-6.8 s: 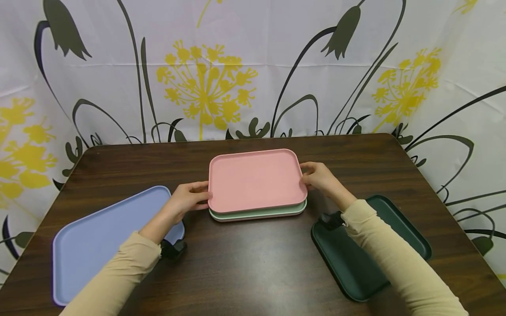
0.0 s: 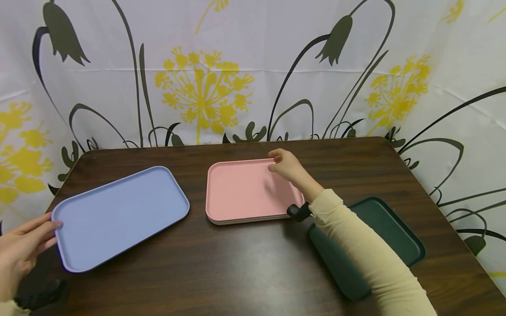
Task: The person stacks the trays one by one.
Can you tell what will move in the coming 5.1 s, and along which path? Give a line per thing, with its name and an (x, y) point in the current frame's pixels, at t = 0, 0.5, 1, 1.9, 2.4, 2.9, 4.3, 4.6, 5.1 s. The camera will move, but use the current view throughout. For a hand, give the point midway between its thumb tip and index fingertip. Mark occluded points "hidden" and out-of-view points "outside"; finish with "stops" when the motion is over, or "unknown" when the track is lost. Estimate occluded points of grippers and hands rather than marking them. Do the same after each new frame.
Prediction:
light blue tray: hidden hidden hidden (162, 203) (176, 200) (193, 191) (244, 183) (250, 184) (254, 185)
right hand: (259, 161) (236, 161) (216, 166) (207, 177) (220, 178) (235, 173) (279, 173) (283, 174) (287, 177)

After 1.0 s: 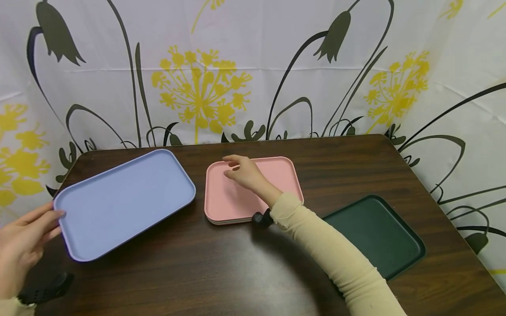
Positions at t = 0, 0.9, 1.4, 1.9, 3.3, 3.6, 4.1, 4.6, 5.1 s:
light blue tray: hidden (160, 203) (174, 201) (191, 191) (243, 183) (249, 184) (252, 184) stops
right hand: (215, 166) (205, 177) (218, 178) (234, 172) (278, 172) (282, 174) (286, 177) stops

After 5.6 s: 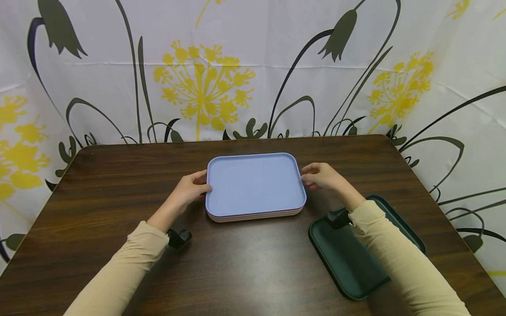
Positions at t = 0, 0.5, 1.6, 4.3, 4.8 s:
dark green tray: (360, 252) (360, 252) (360, 252) hidden (363, 212)
right hand: (292, 175) (320, 172) (366, 188) unknown

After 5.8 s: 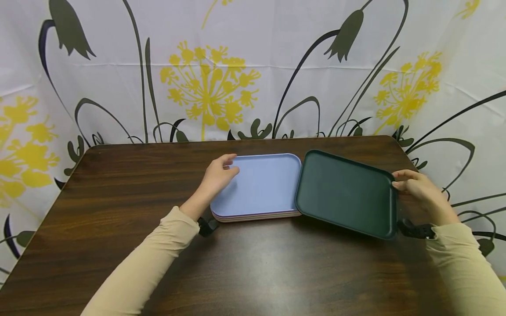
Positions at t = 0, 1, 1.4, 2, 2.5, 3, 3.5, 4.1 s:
dark green tray: (346, 193) (326, 191) (322, 189) (308, 179) (293, 178) (278, 178) (269, 179) (264, 180)
left hand: (227, 162) (270, 175) (265, 177) (252, 173) (236, 176) (223, 176) (214, 177) (210, 179)
right hand: (377, 181) (359, 178) (353, 173) (340, 166) (326, 168) (311, 167) (303, 168) (298, 170)

